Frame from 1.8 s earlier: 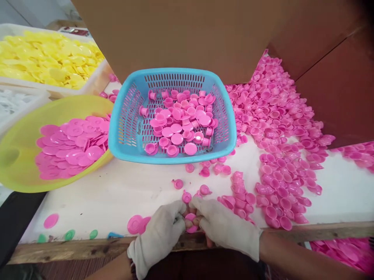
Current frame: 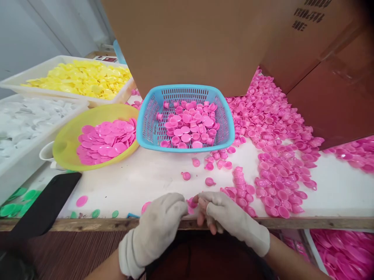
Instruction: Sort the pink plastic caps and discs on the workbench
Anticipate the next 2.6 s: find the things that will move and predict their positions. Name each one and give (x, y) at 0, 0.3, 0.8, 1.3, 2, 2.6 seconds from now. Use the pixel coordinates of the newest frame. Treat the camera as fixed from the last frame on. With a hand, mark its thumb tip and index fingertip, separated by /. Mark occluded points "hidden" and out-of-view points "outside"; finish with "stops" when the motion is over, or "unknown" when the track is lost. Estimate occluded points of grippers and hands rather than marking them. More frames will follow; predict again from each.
pink plastic disc: (189, 207) (196, 202) (195, 211) hidden hidden hidden
pink plastic disc: (147, 208) (147, 208) (147, 208) (147, 208) (159, 207) (187, 180)
left hand: (176, 210)/(184, 216) (187, 204)/(189, 201) (188, 204)/(189, 205) (188, 206)/(191, 204) (157, 205)/(154, 206) (190, 173)/(184, 174)
right hand: (200, 203)/(199, 216) (199, 199)/(194, 197) (200, 205)/(192, 207) (196, 211)/(192, 208) (184, 199)/(179, 195) (190, 180)/(185, 177)

